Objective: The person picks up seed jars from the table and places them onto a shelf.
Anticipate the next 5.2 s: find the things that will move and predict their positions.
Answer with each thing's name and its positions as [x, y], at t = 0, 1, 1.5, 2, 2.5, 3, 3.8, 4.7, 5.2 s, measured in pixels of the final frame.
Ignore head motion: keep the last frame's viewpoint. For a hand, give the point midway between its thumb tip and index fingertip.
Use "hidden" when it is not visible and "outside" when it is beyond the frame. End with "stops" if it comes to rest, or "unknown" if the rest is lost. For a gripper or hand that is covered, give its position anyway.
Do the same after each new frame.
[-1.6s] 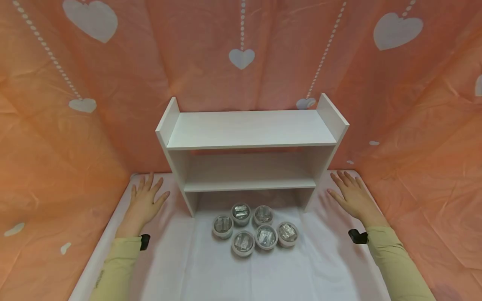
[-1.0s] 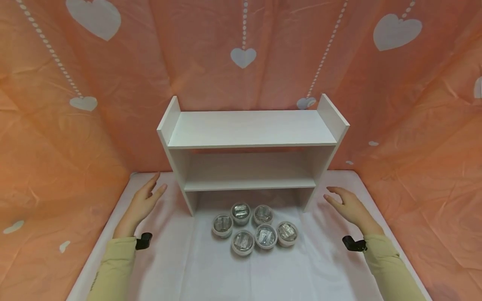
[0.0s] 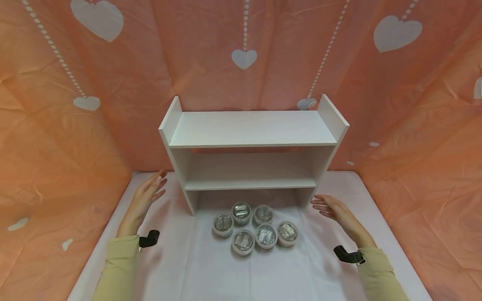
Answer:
left hand: [159, 175] [169, 168] [173, 167] stops
right hand: [317, 198] [304, 204] [299, 210] [294, 216] [290, 220] [286, 227] [285, 232] stops

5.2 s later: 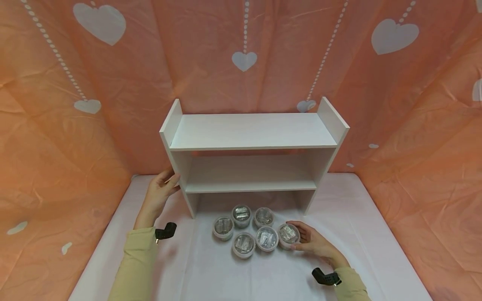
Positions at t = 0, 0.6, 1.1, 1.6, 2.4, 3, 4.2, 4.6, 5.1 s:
clear seed jar with red label: [288, 236] [291, 229] [293, 224] [290, 212] [279, 190] [264, 179] [228, 169] [217, 170] [214, 170]
right hand: [286, 235] [290, 227] [291, 221] [289, 211] [277, 189] [262, 177] [227, 167] [215, 167] [212, 166]

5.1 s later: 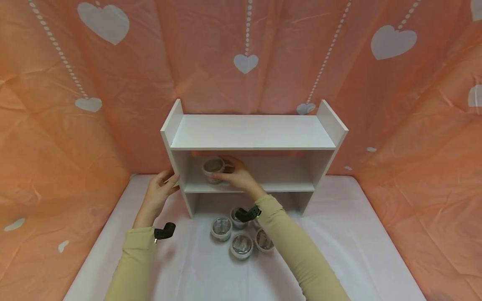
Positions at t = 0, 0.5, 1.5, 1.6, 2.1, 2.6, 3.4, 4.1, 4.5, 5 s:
right hand: [212, 166] [212, 165] [250, 165] [254, 166] [267, 178] [274, 197] [280, 223] [274, 236] [272, 238] [269, 240]

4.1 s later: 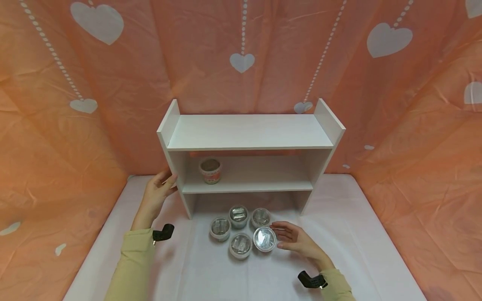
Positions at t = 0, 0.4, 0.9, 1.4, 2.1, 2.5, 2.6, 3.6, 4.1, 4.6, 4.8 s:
clear seed jar with gray label: [264, 239] [264, 239] [264, 239] [264, 240] [264, 241] [264, 241] [264, 241] [280, 230] [283, 222] [282, 214] [280, 211]
right hand: [273, 236] [270, 238] [267, 239] [266, 240] [265, 242] [266, 242] [266, 242] [281, 230] [285, 222] [284, 214] [283, 210]

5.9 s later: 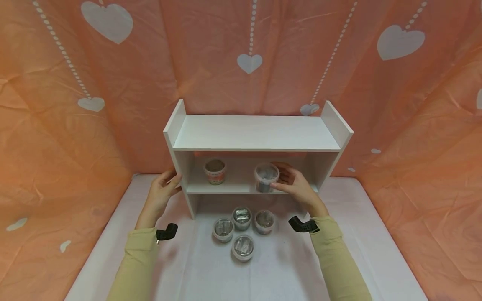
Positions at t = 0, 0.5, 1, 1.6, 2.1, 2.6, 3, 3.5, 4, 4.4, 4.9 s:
clear seed jar with gray label: [266, 177] [260, 172] [254, 171] stops
right hand: [268, 175] [262, 168] [256, 167] [252, 167] [252, 168] [255, 168] [265, 169] [274, 176] [280, 192] [282, 210] [279, 214]

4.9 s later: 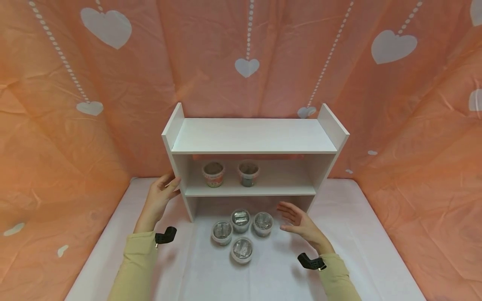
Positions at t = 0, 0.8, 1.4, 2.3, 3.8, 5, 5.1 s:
clear seed jar with gray label: [263, 224] [263, 224] [263, 223] [263, 223] [273, 220] [282, 208] [283, 206]
right hand: [278, 216] [269, 218] [264, 220] [261, 223] [271, 219] [281, 207] [282, 204]

